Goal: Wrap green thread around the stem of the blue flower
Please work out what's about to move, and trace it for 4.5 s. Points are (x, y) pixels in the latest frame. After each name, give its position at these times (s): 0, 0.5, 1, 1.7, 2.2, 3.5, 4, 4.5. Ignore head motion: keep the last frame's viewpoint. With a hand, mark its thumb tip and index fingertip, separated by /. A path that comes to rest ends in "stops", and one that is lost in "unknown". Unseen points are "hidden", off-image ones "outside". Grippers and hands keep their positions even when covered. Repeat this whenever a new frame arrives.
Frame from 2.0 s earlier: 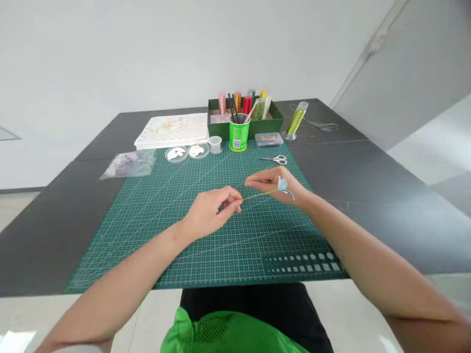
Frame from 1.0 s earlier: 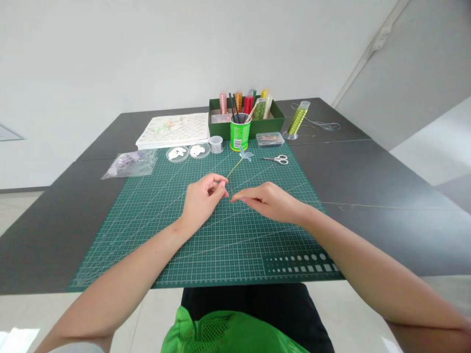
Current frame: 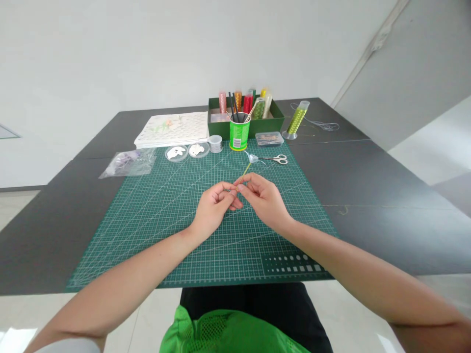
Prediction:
blue flower with green stem: (247, 169) (251, 167) (252, 167) (249, 168) (237, 164) (254, 193) (274, 225) (248, 169)
green thread: (236, 185) (240, 185) (241, 184) (238, 186) (235, 191) (240, 188) (245, 195) (240, 197)
left hand: (240, 191)/(239, 193) (242, 194)/(242, 193) (238, 189)/(242, 196) (240, 192)/(239, 197) (230, 184)/(229, 189) (232, 202)/(233, 205) (248, 226)/(244, 231) (227, 184)/(226, 189)
right hand: (238, 187)/(236, 189) (239, 182)/(238, 186) (241, 180)/(240, 184) (239, 182)/(238, 187) (238, 192)/(237, 196) (244, 188)/(242, 191) (245, 194)/(245, 196) (241, 198)/(242, 202)

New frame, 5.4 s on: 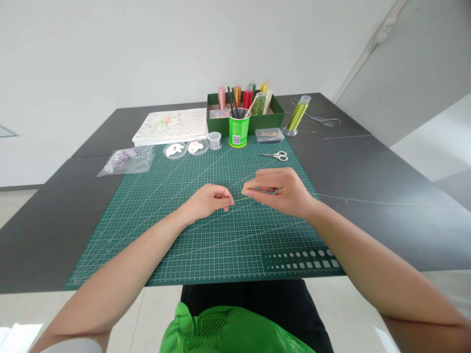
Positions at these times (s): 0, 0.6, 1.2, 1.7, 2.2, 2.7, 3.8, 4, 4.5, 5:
blue flower with green stem: (255, 194) (281, 213) (235, 154) (236, 168) (266, 210) (278, 202) (239, 172) (250, 189) (279, 222) (264, 181)
left hand: (233, 203)/(233, 207) (250, 222)/(245, 225) (222, 175)/(221, 180) (223, 182)/(222, 186) (239, 210)/(240, 215) (244, 210)/(243, 216) (224, 184)/(224, 188) (232, 197)/(231, 201) (249, 225)/(247, 230) (238, 199)/(234, 203)
right hand: (244, 191)/(244, 198) (242, 187)/(244, 191) (241, 192)/(243, 198) (241, 194)/(243, 200) (245, 187)/(245, 192) (243, 185)/(242, 186) (240, 196)/(239, 203) (245, 187)/(243, 192) (246, 184)/(246, 188) (242, 186)/(242, 191)

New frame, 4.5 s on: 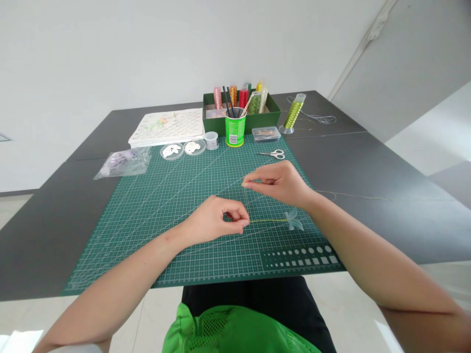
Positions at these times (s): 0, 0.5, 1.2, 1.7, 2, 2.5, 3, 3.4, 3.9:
blue flower with green stem: (277, 221) (261, 180) (229, 157) (252, 188) (268, 208) (252, 170) (226, 154) (179, 127) (181, 126)
green thread: (242, 185) (238, 186) (234, 200) (239, 192) (238, 182) (233, 203) (230, 181) (263, 154) (340, 145)
left hand: (248, 224)/(245, 229) (236, 198)/(231, 203) (215, 175)/(214, 180) (233, 200)/(232, 207) (238, 212)/(240, 220) (226, 190)/(228, 197) (210, 173)/(215, 172) (176, 152)/(178, 153) (179, 150)/(178, 152)
right hand: (243, 184)/(243, 187) (239, 185)/(239, 191) (236, 200)/(236, 207) (241, 193)/(236, 199) (244, 184)/(236, 184) (240, 206)/(232, 206) (238, 182)/(230, 184) (264, 153)/(268, 160) (338, 133)/(342, 128)

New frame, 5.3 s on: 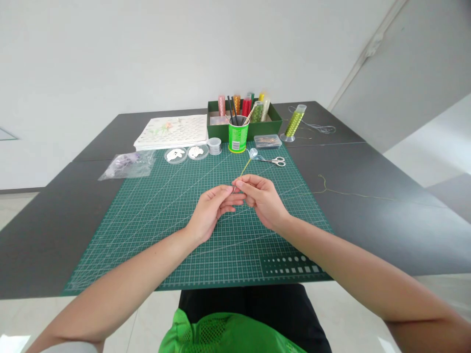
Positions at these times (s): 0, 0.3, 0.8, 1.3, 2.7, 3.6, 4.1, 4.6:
blue flower with green stem: (247, 166) (248, 164) (248, 164) (247, 166) (252, 200) (248, 168) (226, 155) (248, 166)
green thread: (325, 186) (325, 186) (325, 186) (325, 186) (241, 190) (230, 201) (229, 204) (232, 185)
left hand: (236, 186)/(238, 191) (238, 191)/(240, 191) (240, 194)/(239, 193) (240, 192)/(240, 194) (237, 204)/(241, 210) (224, 185)/(226, 190) (219, 179)/(213, 185) (226, 184)/(224, 190)
right hand: (235, 181)/(235, 186) (237, 180)/(236, 185) (238, 180)/(237, 185) (237, 184)/(236, 188) (245, 188)/(242, 194) (230, 200)/(229, 205) (231, 199)/(230, 206) (238, 184)/(224, 174)

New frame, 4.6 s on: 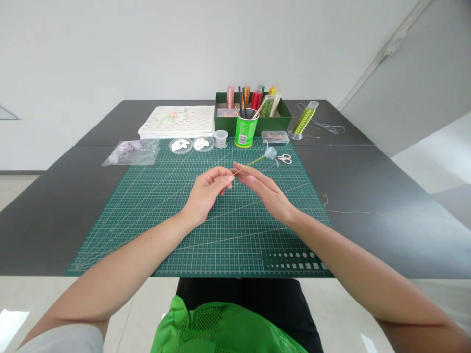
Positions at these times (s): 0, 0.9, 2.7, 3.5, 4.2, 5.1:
blue flower with green stem: (258, 160) (185, 109) (217, 123) (234, 141) (272, 140) (283, 134)
green thread: (240, 177) (322, 156) (230, 169) hidden hidden hidden
thin black stick: (244, 102) (244, 102) (244, 102) (244, 102) (244, 102) (257, 77)
left hand: (233, 176)/(231, 182) (188, 136)/(183, 147) (209, 153)/(205, 159) (224, 165)/(224, 171) (224, 160)/(229, 160) (261, 82)/(264, 84)
right hand: (246, 177)/(231, 167) (348, 156)/(351, 161) (350, 155)/(345, 144) (221, 160)/(221, 163) (259, 157)/(258, 161) (272, 151)/(269, 157)

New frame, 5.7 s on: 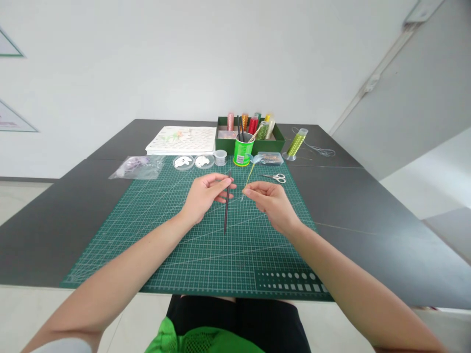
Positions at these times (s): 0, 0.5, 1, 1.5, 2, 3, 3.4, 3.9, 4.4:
blue flower with green stem: (252, 171) (238, 184) (236, 186) (240, 187) (238, 185) (255, 182) stops
thin black stick: (227, 207) (231, 216) (231, 218) (230, 216) (230, 218) (234, 194) (233, 197) (234, 196) (237, 194)
left hand: (235, 179)/(233, 182) (234, 192)/(235, 194) (237, 196)/(235, 199) (239, 200)/(237, 201) (241, 201)/(238, 202) (237, 198)/(241, 190) (236, 198)/(240, 194) (237, 198)/(240, 192) (239, 198)/(240, 196)
right hand: (242, 189)/(243, 194) (230, 202)/(233, 207) (231, 204)/(234, 211) (229, 205)/(235, 210) (228, 204)/(236, 209) (238, 194)/(239, 198) (239, 193)/(238, 197) (239, 192)/(238, 195) (240, 192)/(238, 193)

